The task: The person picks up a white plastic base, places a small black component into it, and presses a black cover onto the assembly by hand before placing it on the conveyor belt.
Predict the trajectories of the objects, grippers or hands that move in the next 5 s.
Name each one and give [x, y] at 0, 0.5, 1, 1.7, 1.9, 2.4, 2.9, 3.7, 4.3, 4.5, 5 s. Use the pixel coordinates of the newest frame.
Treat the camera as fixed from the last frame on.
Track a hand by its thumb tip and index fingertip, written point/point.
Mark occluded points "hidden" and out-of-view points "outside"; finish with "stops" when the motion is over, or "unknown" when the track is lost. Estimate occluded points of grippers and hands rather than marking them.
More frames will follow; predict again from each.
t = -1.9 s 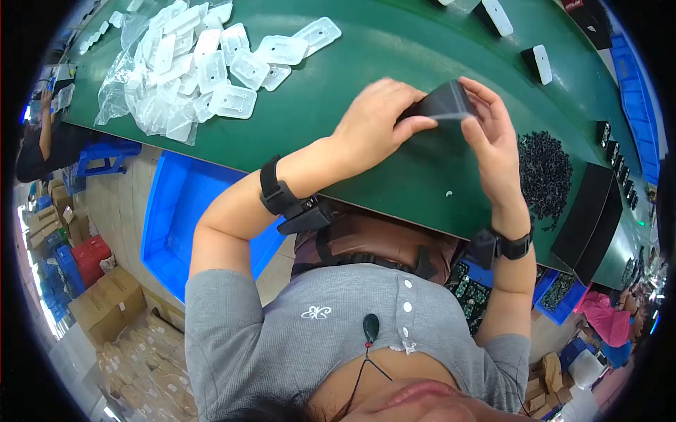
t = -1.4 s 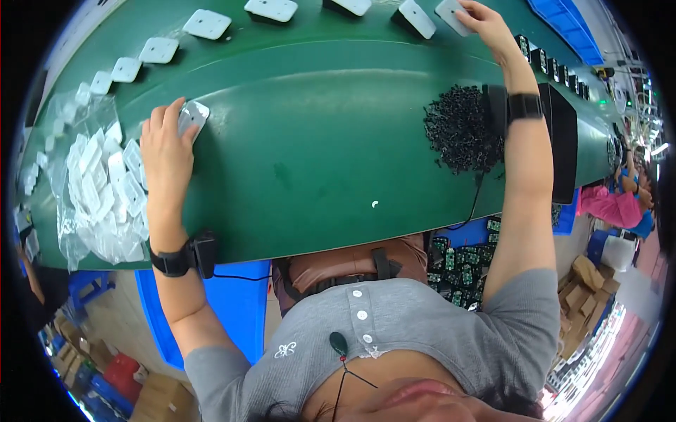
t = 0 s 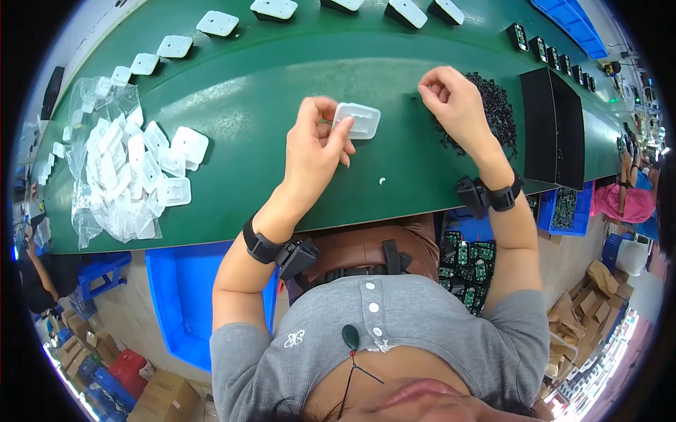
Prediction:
white plastic base: [357, 120] [356, 121] [355, 117] [342, 127] [342, 121] [372, 148] [297, 131] [326, 137] [390, 170] [390, 171] [389, 162]
small black component: hidden [366, 121] [376, 112] [341, 129] [327, 128] [301, 126] [281, 126] [303, 129] [358, 152] [375, 160] hidden
black plastic cover: hidden hidden hidden hidden hidden hidden hidden hidden [502, 227] [456, 193] [361, 178]
left hand: [351, 121]/[345, 113] [360, 124]/[362, 115] [349, 122]/[352, 108] [333, 136]/[337, 128] [333, 139]/[329, 135] [313, 141]/[323, 129] [273, 101]/[274, 100] [314, 135]/[303, 98] [339, 170]/[366, 143] [351, 170]/[370, 140] [330, 170]/[357, 146]
right hand: [424, 88]/[427, 86] [372, 114]/[371, 107] [382, 121]/[388, 120] [354, 132]/[362, 130] [343, 138]/[353, 139] [349, 155]/[367, 149] [484, 214]/[491, 214] [442, 225]/[450, 217] [479, 238]/[495, 218] [442, 200]/[446, 178] [387, 176]/[374, 154]

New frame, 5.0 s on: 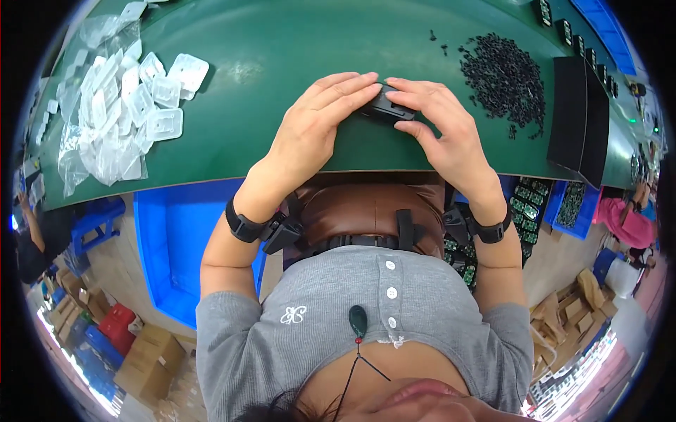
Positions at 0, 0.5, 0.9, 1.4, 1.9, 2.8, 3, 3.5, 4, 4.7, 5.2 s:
white plastic base: [402, 97] [411, 89] [419, 82] outside outside outside stops
black plastic cover: [389, 104] [391, 96] [415, 57] outside outside outside stops
white plastic base: [189, 72] [189, 72] [189, 72] [189, 72] [188, 75] [391, 26] [413, 21] [405, 28] [395, 36] [393, 28] [398, 36]
small black component: hidden hidden hidden hidden hidden [406, 25] [405, 33] [397, 42] [393, 41] [387, 41] [389, 50]
left hand: [343, 109]/[378, 84] [349, 121]/[380, 91] [396, 100]/[385, 73] [310, 67]/[298, 42] [191, 81]/[170, 60] [382, 40]/[384, 12] [398, 37]/[407, 19] [388, 43]/[387, 28] [379, 52]/[379, 53] [376, 41]/[378, 46] [380, 49]/[379, 51]
right hand: [408, 124]/[397, 95] [412, 124]/[395, 99] [420, 85]/[422, 47] outside outside [411, 19]/[416, 27] [412, 27]/[415, 34] [411, 48]/[417, 46] [400, 54]/[416, 45] [397, 58]/[406, 42] [399, 56]/[410, 39]

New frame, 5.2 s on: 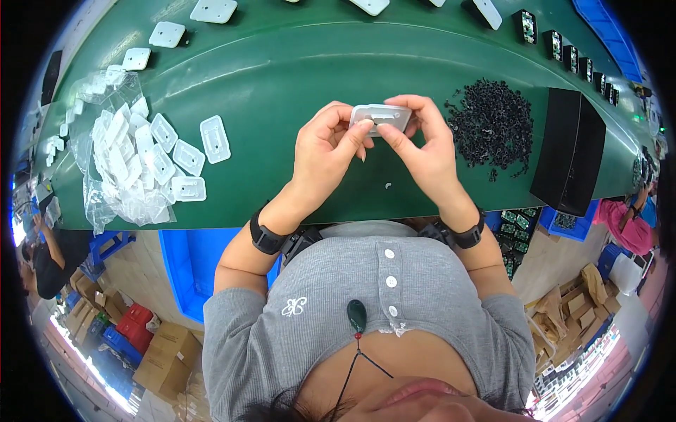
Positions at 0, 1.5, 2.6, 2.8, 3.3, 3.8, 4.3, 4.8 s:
white plastic base: [380, 118] [349, 112] [377, 98] [464, 45] [510, 12] [495, 1] stops
small black component: [375, 120] [353, 110] hidden hidden hidden hidden hidden hidden
black plastic cover: hidden [403, 150] [371, 83] [453, 31] [496, 9] [482, 2] stops
white plastic base: [214, 139] [214, 139] [214, 139] [214, 139] [208, 145] [221, 131] [326, 135] [356, 133]
small black component: hidden hidden hidden hidden hidden hidden [378, 128] [361, 128]
left hand: [367, 121]/[367, 120] [324, 122]/[342, 90] [357, 118]/[349, 86] [281, 117]/[256, 92] [209, 148]/[194, 135] [218, 141]/[207, 123] [320, 131]/[319, 115] [357, 131]/[359, 121]
right hand: [384, 127]/[394, 107] [415, 165]/[413, 140] [378, 99]/[388, 56] [465, 45]/[475, 19] [508, 7]/[505, 1] [434, 118]/[440, 104] [387, 127]/[380, 119] [372, 123]/[376, 117]

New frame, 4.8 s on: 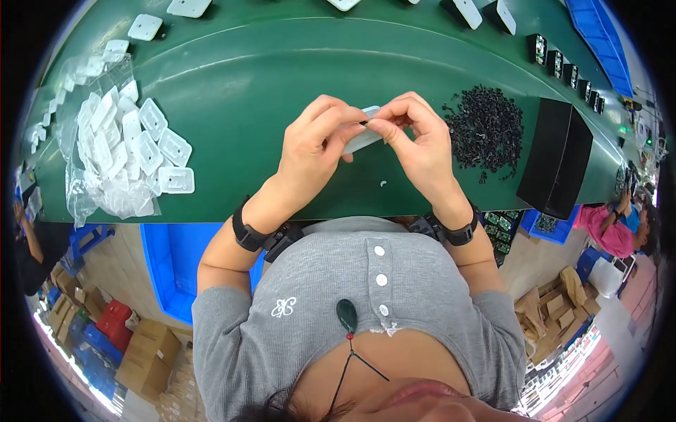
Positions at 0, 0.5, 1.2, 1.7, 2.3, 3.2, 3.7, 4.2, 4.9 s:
white plastic base: [362, 129] [360, 115] [360, 123] [370, 134] [325, 105] [345, 108] hidden hidden [454, 55]
small black component: [364, 123] [360, 126] [356, 129] [360, 134] [318, 102] [353, 107] hidden hidden hidden
black plastic cover: [538, 49] [538, 49] [538, 49] [538, 49] [539, 46] [383, 137] [327, 112] [334, 114] [431, 36]
white plastic base: hidden hidden hidden hidden hidden [173, 147] [173, 147] [173, 147] [157, 147]
left hand: [361, 126]/[364, 117] [353, 130]/[356, 116] [348, 127]/[354, 123] [347, 129]/[355, 119] [309, 80]/[314, 77] [319, 117]/[335, 84] [311, 129]/[330, 100] [334, 130]/[339, 93] [246, 104]/[215, 89]
right hand: [376, 120]/[380, 114] [370, 130]/[377, 125] [368, 132]/[396, 105] [369, 137]/[385, 127] [543, 30]/[559, 35] [405, 151]/[400, 123] [370, 122]/[347, 97] [383, 113]/[356, 91] [458, 56]/[468, 26]

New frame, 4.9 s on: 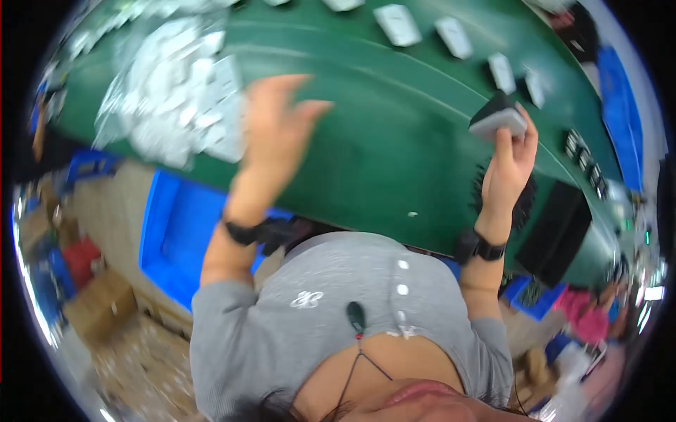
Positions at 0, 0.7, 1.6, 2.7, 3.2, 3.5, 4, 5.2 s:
white plastic base: [499, 124] [547, 105] [540, 94] stops
black plastic cover: [494, 108] [538, 100] [528, 89] stops
white plastic base: [212, 110] [195, 106] [422, 153] [442, 161] [438, 164] [441, 174] [401, 134] [403, 146]
small black component: hidden hidden hidden [435, 165] [414, 150] [402, 141] [383, 128] hidden
black plastic cover: [571, 142] [571, 142] [571, 142] [571, 142] [571, 142] [571, 142] [571, 142] [422, 155]
left hand: [323, 106]/[301, 81] [195, 109]/[180, 103] [404, 147]/[417, 136] [416, 162]/[424, 141] [415, 166]/[414, 164] [414, 168]/[416, 166] [383, 111]/[388, 112] [376, 141]/[406, 125]
right hand: [503, 127]/[516, 104] [553, 99]/[552, 100] [461, 158]/[464, 156] [439, 178]/[444, 177] [426, 173]/[433, 177] [427, 175]/[439, 176] [549, 123]/[565, 125] [425, 174]/[426, 147]

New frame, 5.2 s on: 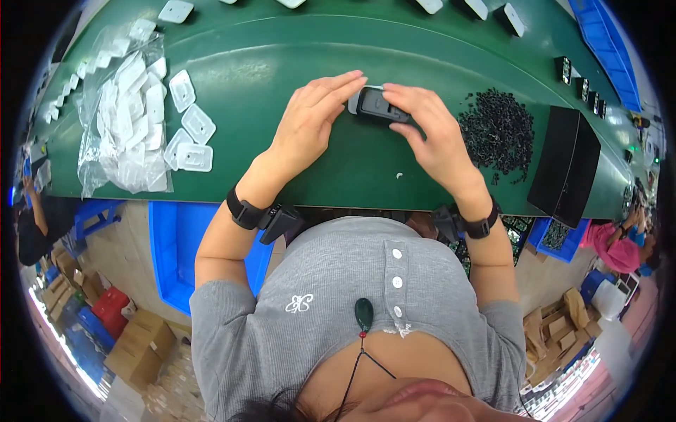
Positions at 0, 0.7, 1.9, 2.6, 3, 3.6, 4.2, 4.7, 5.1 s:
white plastic base: [356, 100] hidden [541, 35] [536, 29] stops
black plastic cover: [382, 104] [381, 93] [530, 34] [526, 26] stops
white plastic base: [182, 91] [182, 91] [183, 91] [357, 92] [403, 99] [399, 108] [400, 102] [398, 106] [411, 115]
small black component: hidden hidden hidden [464, 91] [406, 106] [402, 106] [393, 109] [396, 113] [399, 115]
left hand: [338, 107]/[363, 80] [365, 112]/[365, 77] [181, 98]/[168, 90] [345, 101]/[349, 75] [387, 111]/[396, 99] [387, 113]/[394, 102] [388, 115]/[385, 109] [386, 116]/[379, 111] [382, 109]/[390, 105]
right hand: [400, 127]/[390, 97] [396, 108]/[390, 70] [543, 33]/[553, 25] [466, 94]/[471, 94] [414, 111]/[413, 106] [410, 112]/[416, 111] [400, 115]/[405, 116] [401, 114]/[416, 107] [403, 121]/[417, 117]

